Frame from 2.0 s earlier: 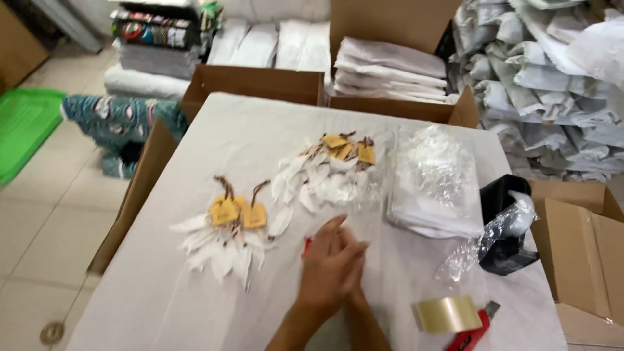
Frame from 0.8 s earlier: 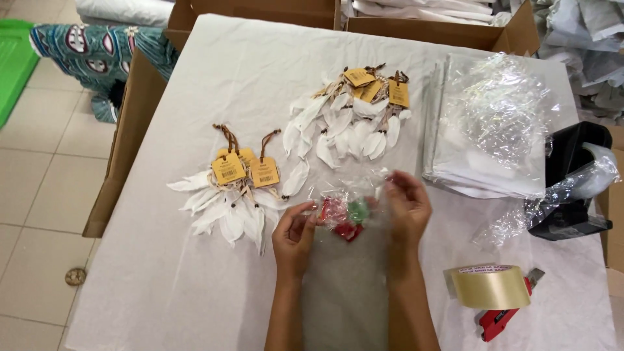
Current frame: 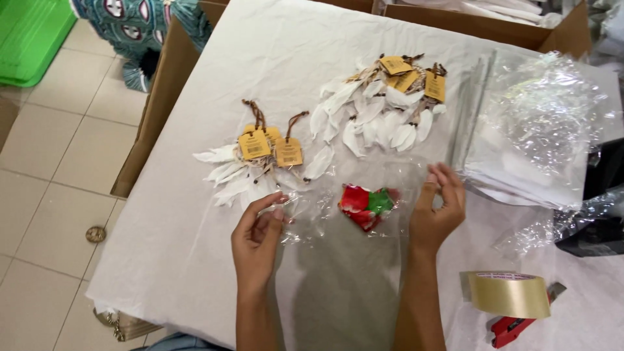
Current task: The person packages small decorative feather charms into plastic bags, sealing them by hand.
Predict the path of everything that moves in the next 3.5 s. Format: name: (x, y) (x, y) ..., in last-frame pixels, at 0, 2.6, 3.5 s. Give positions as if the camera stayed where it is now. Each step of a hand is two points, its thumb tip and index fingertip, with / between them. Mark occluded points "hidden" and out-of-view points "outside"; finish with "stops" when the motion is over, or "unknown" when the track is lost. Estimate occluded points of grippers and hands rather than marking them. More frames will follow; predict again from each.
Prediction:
small clear plastic bag: (304, 216) outside (158, 301)
crinkled clear plastic bag: (390, 193) (395, 212) (395, 212)
left hand: (279, 213)/(278, 193) outside/(5, 327) (207, 302)/(212, 291)
right hand: (431, 176)/(429, 168) outside/(421, 332) outside/(430, 327)

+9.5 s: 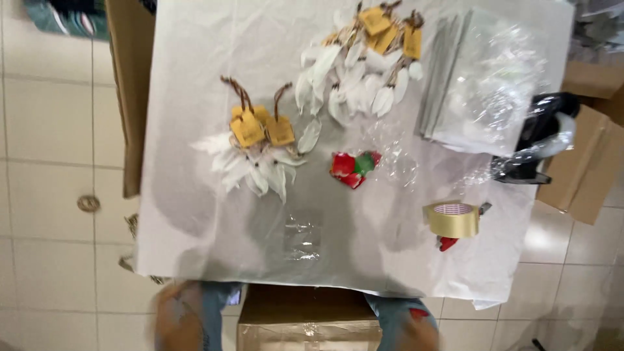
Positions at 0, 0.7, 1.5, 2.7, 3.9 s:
small clear plastic bag: (302, 237) (298, 254) (312, 255) (315, 285) (315, 285)
white feather charm with yellow tag: (282, 142) (282, 142) (282, 142) (328, 214) (328, 254)
left hand: (191, 294)/(184, 287) (267, 287)/(275, 267) (278, 247)/(266, 246) (289, 256)/(271, 236) (320, 267)/(323, 257)

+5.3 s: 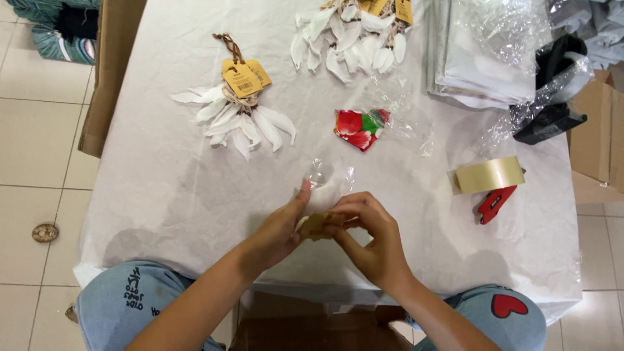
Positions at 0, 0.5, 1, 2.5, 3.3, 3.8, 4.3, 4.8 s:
small clear plastic bag: (330, 182) (330, 182) (330, 182) (323, 202) (318, 224) (337, 211) (338, 213) (333, 204)
white feather charm with yellow tag: (317, 226) (326, 226) (327, 229) (396, 171) stops
left hand: (307, 178)/(341, 202) (321, 190)/(349, 232) (330, 197)/(339, 245) (314, 204)/(306, 171) (314, 196)/(315, 160) (318, 191)/(312, 159) (316, 187)/(313, 171) (312, 177)/(309, 166)
right hand: (328, 226)/(329, 214) (332, 218)/(337, 177) (326, 225)/(321, 200) (339, 191)/(341, 168) (329, 196)/(329, 174) (344, 191)/(346, 185) (353, 189)/(354, 184) (352, 188)/(353, 175)

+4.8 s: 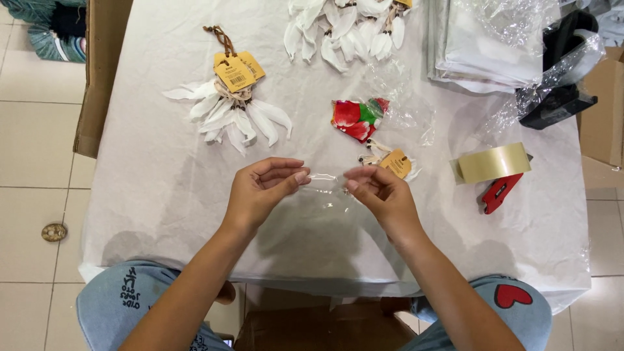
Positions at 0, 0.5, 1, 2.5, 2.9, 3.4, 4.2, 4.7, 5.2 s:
left hand: (305, 175)/(303, 162) (309, 182)/(306, 171) (305, 186)/(306, 171) (309, 187)/(306, 173) (318, 195)/(319, 182) (320, 201)/(328, 198) (308, 190)/(322, 188) (308, 191)/(323, 191) (331, 227)/(331, 173)
right hand: (348, 184)/(348, 170) (353, 183)/(350, 174) (355, 191)/(351, 185) (350, 194)/(350, 176) (335, 199)/(335, 197) (337, 196)/(339, 190) (337, 205)/(332, 198) (330, 219)/(322, 195) (325, 218)/(324, 195)

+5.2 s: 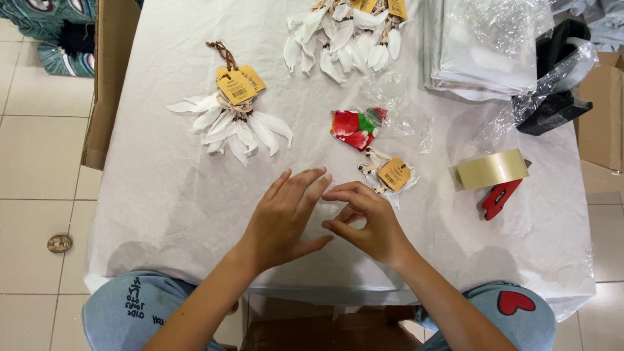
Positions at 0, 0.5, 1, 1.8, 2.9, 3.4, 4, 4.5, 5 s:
small clear plastic bag: (324, 210) (329, 203) (324, 206) (307, 192) (303, 190) (303, 191) stops
white feather charm with yellow tag: (390, 175) (390, 175) (390, 175) (387, 173) (386, 166) (356, 209) (356, 207) (357, 200) (366, 190)
left hand: (332, 232)/(330, 178) (332, 220)/(324, 185) (332, 217)/(323, 188) (319, 201)/(301, 171) (309, 199)/(298, 163) (309, 200)/(298, 163) (311, 203)/(299, 164) stops
right hand: (326, 222)/(324, 200) (320, 222)/(315, 214) (329, 213)/(319, 210) (386, 184)/(400, 155) (406, 165)/(410, 157) (368, 215)/(366, 206) (365, 226)/(345, 187) (356, 218)/(354, 180) (371, 186)/(374, 161)

